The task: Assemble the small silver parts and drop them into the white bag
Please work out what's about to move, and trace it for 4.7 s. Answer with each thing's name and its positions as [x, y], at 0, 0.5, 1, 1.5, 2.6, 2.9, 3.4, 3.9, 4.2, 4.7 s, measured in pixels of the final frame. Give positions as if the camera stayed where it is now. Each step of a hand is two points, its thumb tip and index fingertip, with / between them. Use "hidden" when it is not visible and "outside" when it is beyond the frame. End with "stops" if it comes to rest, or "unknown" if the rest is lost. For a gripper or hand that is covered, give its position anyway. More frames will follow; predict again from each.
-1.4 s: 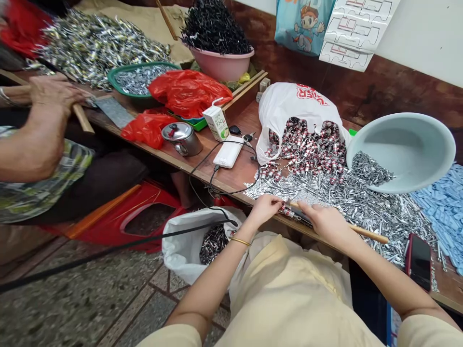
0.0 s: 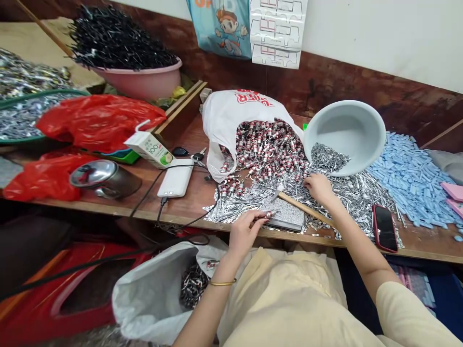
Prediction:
red-and-white patterned metal clip: [268, 215] [268, 218] [269, 219] [266, 222] [278, 231] [269, 230] [257, 226] stops
small silver lever piece: hidden [297, 181] [272, 211] [268, 219] [279, 226] hidden hidden hidden hidden hidden
small silver pin: hidden hidden hidden hidden hidden hidden [305, 183] [291, 203] [259, 220] [255, 221]
left hand: [263, 219]/[265, 218] [262, 219]/[265, 219] [264, 219]/[266, 216] [263, 220]/[267, 218] [273, 231]/[275, 230] [266, 229]/[266, 229] [256, 225]/[252, 225] stops
right hand: [308, 184]/[304, 186] [300, 185]/[299, 186] [275, 212]/[271, 214] [272, 217]/[271, 215] [280, 228]/[278, 229] [300, 198]/[297, 199] [305, 187]/[304, 186] [290, 204]/[289, 201] [259, 218]/[261, 217] [255, 219]/[254, 223]

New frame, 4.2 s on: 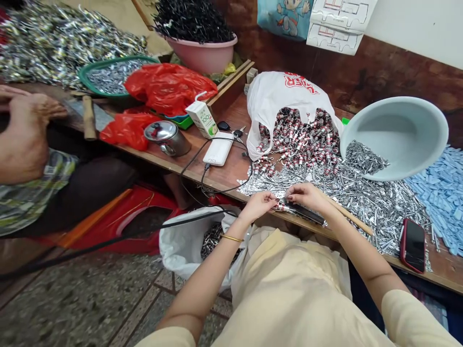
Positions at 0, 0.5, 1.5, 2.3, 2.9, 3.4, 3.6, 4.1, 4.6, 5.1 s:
wooden-handled hammer: [338, 207] [338, 207] [338, 207] [330, 214] [331, 220] [336, 218] [329, 219] [330, 218] [331, 219] [336, 218]
right hand: [287, 198]/[288, 198] [281, 199]/[280, 202] [290, 198]/[288, 196] [311, 211]/[300, 200] [311, 215]/[301, 204] [318, 211]/[307, 200] [312, 212]/[301, 200] [310, 212]/[300, 200] [311, 212]/[300, 199] [319, 209]/[310, 197]

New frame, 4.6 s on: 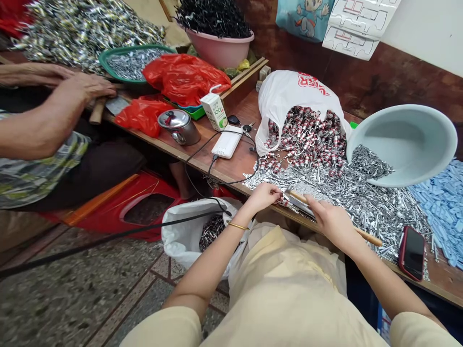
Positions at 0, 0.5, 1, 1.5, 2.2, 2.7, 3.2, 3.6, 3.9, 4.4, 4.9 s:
red-and-white patterned metal clip: [284, 200] [283, 202] [293, 199] [302, 206] [298, 200] [298, 201] [296, 198] [294, 199] [294, 199] [296, 198] [301, 205]
small silver lever piece: hidden hidden hidden hidden hidden [320, 173] [311, 186] [296, 197] [296, 197] [298, 195] hidden
left hand: [280, 197]/[281, 201] [278, 196]/[283, 198] [284, 201]/[292, 201] [295, 207]/[300, 204] [293, 198]/[299, 196] [294, 199]/[295, 200] [292, 195]/[294, 196] [290, 196]/[292, 197] [290, 196]/[292, 196] [293, 198]/[298, 197] [295, 206]/[303, 206]
right hand: [314, 210]/[304, 197] [322, 209]/[314, 196] [329, 213]/[322, 199] [305, 207]/[305, 212] [324, 174]/[323, 175] [321, 174]/[319, 175] [311, 185]/[312, 188] [301, 196]/[293, 194] [303, 197]/[294, 196] [300, 198]/[297, 195] [308, 205]/[302, 202]

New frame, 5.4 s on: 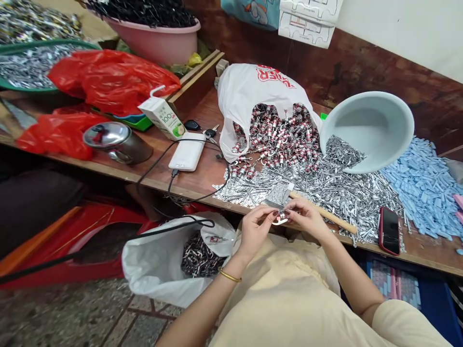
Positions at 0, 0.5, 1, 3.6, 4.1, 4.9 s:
red-and-white patterned metal clip: [281, 216] [269, 213] [263, 207] [265, 207] stops
left hand: [276, 213]/[277, 215] [264, 210]/[263, 209] [259, 204]/[257, 203] [262, 203]/[259, 201] [261, 203]/[260, 205] [262, 205]/[260, 206]
right hand: [289, 209]/[286, 210] [302, 181]/[299, 183] [310, 175]/[308, 172] [300, 230]/[295, 229] [304, 184]/[306, 187] [291, 187]/[290, 182]

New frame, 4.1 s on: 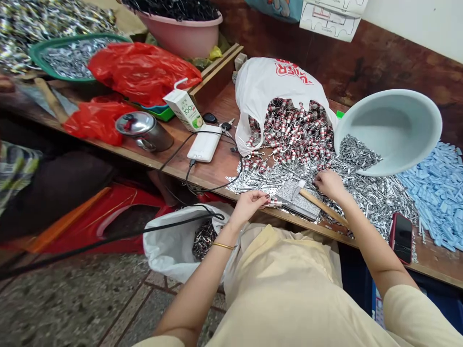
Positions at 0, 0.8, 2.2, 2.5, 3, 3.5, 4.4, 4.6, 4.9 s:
wooden-handled hammer: [328, 210] [328, 210] hidden hidden hidden [337, 213] [321, 210] [320, 213] [323, 214]
small silver pin: hidden [302, 183] [267, 195] [269, 195] hidden hidden hidden hidden hidden
right hand: [314, 182]/[316, 186] [302, 184]/[301, 179] [277, 197]/[268, 199] [276, 196]/[270, 194] [276, 194]/[270, 190] [314, 195]/[317, 198] [300, 207]/[283, 195] stops

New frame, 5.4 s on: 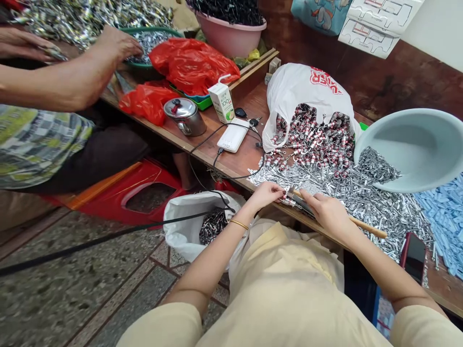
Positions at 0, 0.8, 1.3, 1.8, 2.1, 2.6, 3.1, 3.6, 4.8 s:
wooden-handled hammer: [338, 213] [345, 225] [342, 218] stops
red-and-white patterned metal clip: [287, 200] [266, 226] hidden hidden hidden hidden hidden hidden hidden
red-and-white patterned metal clip: hidden hidden hidden hidden [290, 161] [294, 165] [294, 169] [295, 172] [303, 178]
small silver lever piece: hidden hidden hidden hidden hidden hidden hidden [322, 179] [308, 178]
left hand: [284, 195]/[285, 198] [255, 222]/[262, 221] [288, 204]/[291, 206] [300, 162]/[301, 161] [292, 154]/[293, 158] [299, 170]/[298, 160] [292, 173]/[296, 171] [294, 176]/[295, 176] [302, 181]/[299, 183]
right hand: [310, 206]/[299, 193] [327, 213]/[317, 201] [331, 201]/[327, 189] [355, 193]/[352, 190] [334, 182]/[333, 182] [333, 185]/[332, 186] [331, 187]/[332, 186] [323, 180]/[324, 182] [311, 176]/[305, 178]

